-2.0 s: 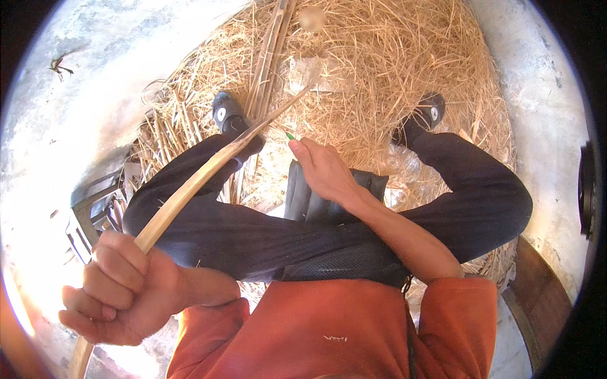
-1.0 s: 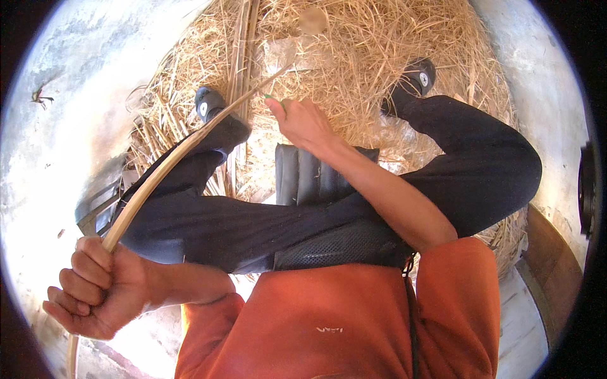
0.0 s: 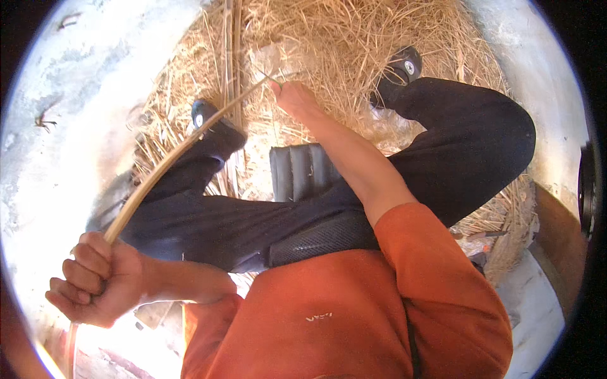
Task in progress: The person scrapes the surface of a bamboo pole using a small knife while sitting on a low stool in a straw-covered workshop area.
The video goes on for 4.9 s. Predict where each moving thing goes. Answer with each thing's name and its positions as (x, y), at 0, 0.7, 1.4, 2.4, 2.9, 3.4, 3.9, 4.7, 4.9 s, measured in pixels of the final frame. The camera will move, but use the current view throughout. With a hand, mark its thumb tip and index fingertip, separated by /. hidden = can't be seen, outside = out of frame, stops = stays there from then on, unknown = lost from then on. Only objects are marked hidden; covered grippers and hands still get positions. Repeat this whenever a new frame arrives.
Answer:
long bamboo strip: (156, 173) (161, 168) (147, 179) (144, 180) (148, 186) (150, 194) (150, 185) (132, 196) (134, 200)
green-handled knife: (272, 80) (293, 98) (281, 100) (279, 73) (239, 125) (268, 97) (243, 105) (261, 82) (290, 94)
left hand: (44, 274)/(80, 290) (52, 285)/(84, 300) (56, 267)/(80, 285) (52, 279)/(82, 289) (63, 296)/(93, 303) (74, 302)/(103, 311) (62, 291)/(92, 300) (51, 267)/(83, 282) (59, 277)/(92, 290)
right hand: (273, 85)/(287, 99) (292, 99)/(305, 108) (281, 102)/(294, 113) (269, 77)/(295, 89) (241, 129)/(264, 142) (265, 106)/(284, 126) (245, 110)/(268, 130) (265, 84)/(280, 102) (291, 98)/(301, 100)

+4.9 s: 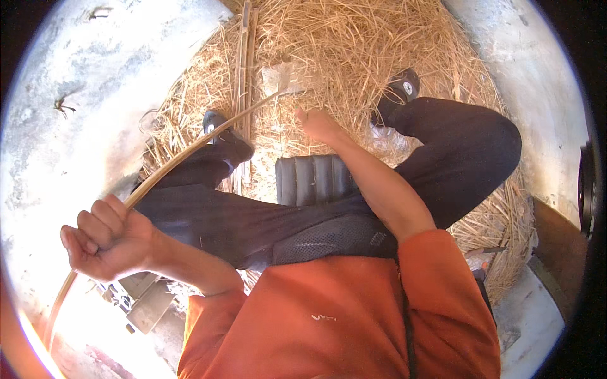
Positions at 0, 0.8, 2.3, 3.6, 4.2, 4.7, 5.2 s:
long bamboo strip: (156, 176) (172, 167) (129, 186) (187, 175) (187, 171) (187, 170) (192, 162)
green-handled knife: (300, 109) (269, 109) (283, 94) (269, 119) (277, 110) (292, 101) (297, 99)
left hand: (66, 233)/(96, 255) (73, 250)/(99, 264) (69, 262)/(61, 196) (102, 318)/(129, 261) (100, 309)/(128, 257) (89, 307)/(124, 257) (82, 281)/(121, 256)
right hand: (300, 113)/(309, 116) (273, 112)/(282, 123) (285, 97)/(300, 97) (271, 125)/(282, 123) (279, 115)/(292, 117) (294, 104)/(300, 107) (301, 101)/(308, 101)

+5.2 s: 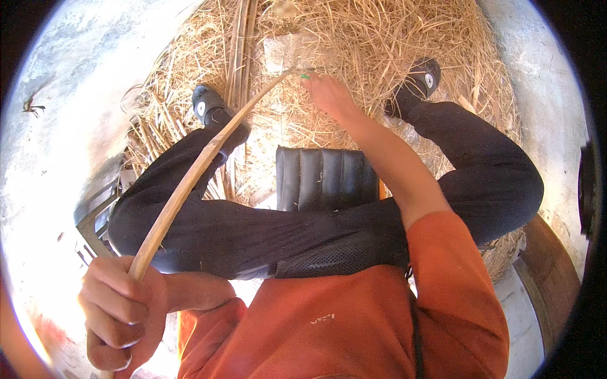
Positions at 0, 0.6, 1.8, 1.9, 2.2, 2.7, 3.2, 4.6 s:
long bamboo strip: (180, 194) (158, 220) (135, 244) (131, 248) (87, 321) (114, 220) (144, 235) (178, 199)
green-handled knife: (304, 77) (326, 59) (331, 72) (335, 58) (236, 225) (354, 83) (262, 106) (314, 76)
left hand: outside/(127, 338) (115, 369)/(126, 324) (118, 373)/(115, 309) (118, 372)/(111, 304) (87, 363)/(45, 224) (45, 294)/(27, 228) (106, 358)/(135, 323) outside/(133, 332)
right hand: (309, 80)/(317, 80) (339, 73)/(343, 64) (343, 113)/(353, 81) (345, 117)/(354, 81) (281, 278)/(270, 219) (359, 119)/(354, 101) (268, 120)/(285, 122) (309, 82)/(318, 87)

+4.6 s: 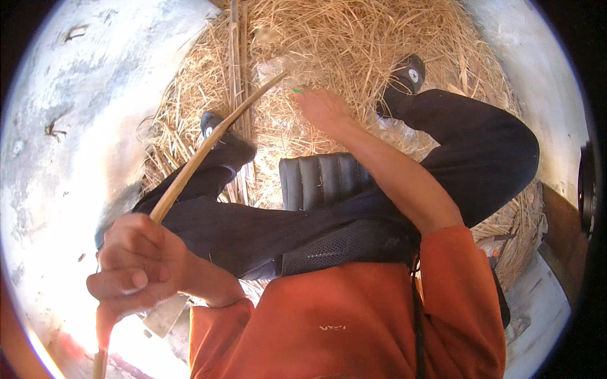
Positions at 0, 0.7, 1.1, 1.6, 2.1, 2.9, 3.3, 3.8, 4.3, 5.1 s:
long bamboo strip: (180, 182) (180, 196) (170, 186) (178, 180) (177, 176) (172, 169) (173, 163) (186, 172) stops
green-handled knife: (298, 91) (267, 106) (253, 113) (278, 98) (281, 99) (267, 93) (279, 87) (277, 88) (291, 77) (280, 81)
left hand: (108, 337)/(134, 280) (109, 332)/(130, 280) (102, 325)/(126, 274) (101, 335)/(125, 283) (95, 327)/(124, 276) (84, 312)/(114, 274) (84, 309)/(118, 272) (94, 318)/(125, 291) (100, 347)/(121, 293) (96, 339)/(117, 299)
right hand: (293, 97)/(304, 100) (266, 118)/(279, 116) (259, 124)/(272, 122) (275, 107)/(288, 109) (289, 110)/(299, 111) (271, 94)/(289, 104) (283, 87)/(295, 93) (284, 87)/(296, 96) (295, 80)/(306, 89) (285, 84)/(297, 96)

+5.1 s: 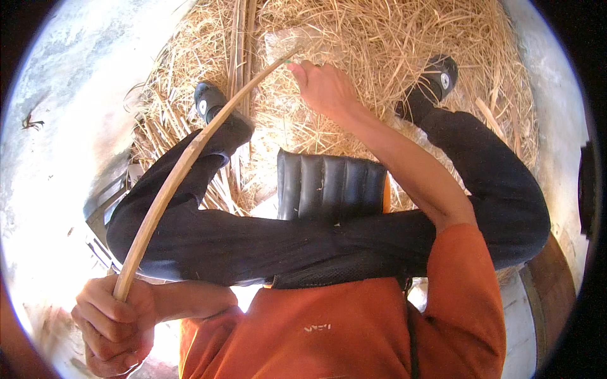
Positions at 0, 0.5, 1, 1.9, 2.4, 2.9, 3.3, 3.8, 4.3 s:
long bamboo strip: (169, 188) (167, 206) (150, 217) (154, 283) (162, 263) (170, 258) (158, 249) (139, 246) (146, 245)
green-handled knife: (287, 62) (294, 62) (287, 73) (269, 109) (247, 122) (281, 88) (268, 92) (268, 79) (278, 79)
left hand: outside/(117, 339) outside/(144, 370) outside/(127, 350) outside/(165, 359) outside/(169, 362) outside/(164, 361) outside/(145, 343) (121, 369)/(124, 325) (110, 357)/(129, 334)
right hand: (293, 67)/(306, 81) (306, 66)/(316, 78) (331, 79)/(352, 80) (270, 124)/(291, 133) (258, 128)/(279, 136) (283, 98)/(299, 110) (276, 99)/(294, 110) (274, 88)/(292, 94) (276, 87)/(292, 93)

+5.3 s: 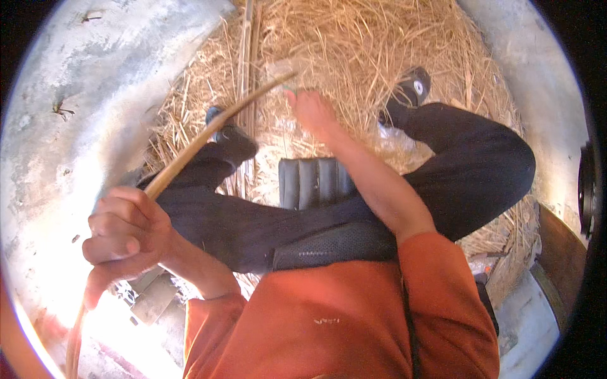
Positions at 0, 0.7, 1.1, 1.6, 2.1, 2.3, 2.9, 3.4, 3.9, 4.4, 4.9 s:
long bamboo strip: (171, 171) (179, 175) (181, 180) (181, 174) (166, 167) (171, 166) (166, 163) (145, 184) (148, 200) (149, 193) (154, 186)
green-handled knife: (286, 89) (285, 89) (305, 87) (318, 83) (304, 83) (293, 67) (312, 78) (297, 81) (258, 122) (260, 117) (273, 101)
left hand: (96, 307)/(126, 248) (107, 274)/(135, 259) (108, 281)/(136, 260) (108, 286)/(134, 261) (93, 274)/(118, 246) (96, 279)/(121, 249) (89, 282)/(111, 247) (84, 281)/(104, 227) (95, 295)/(129, 245) (97, 295)/(123, 243) (93, 290)/(118, 238)
right hand: (290, 91)/(304, 98) (291, 98)/(302, 97) (303, 97)/(312, 95) (321, 90)/(328, 89) (308, 86)/(324, 88) (296, 77)/(308, 79) (313, 85)/(322, 83) (304, 97)/(312, 91) (264, 135)/(276, 131) (264, 130)/(278, 125) (275, 112)/(287, 110)

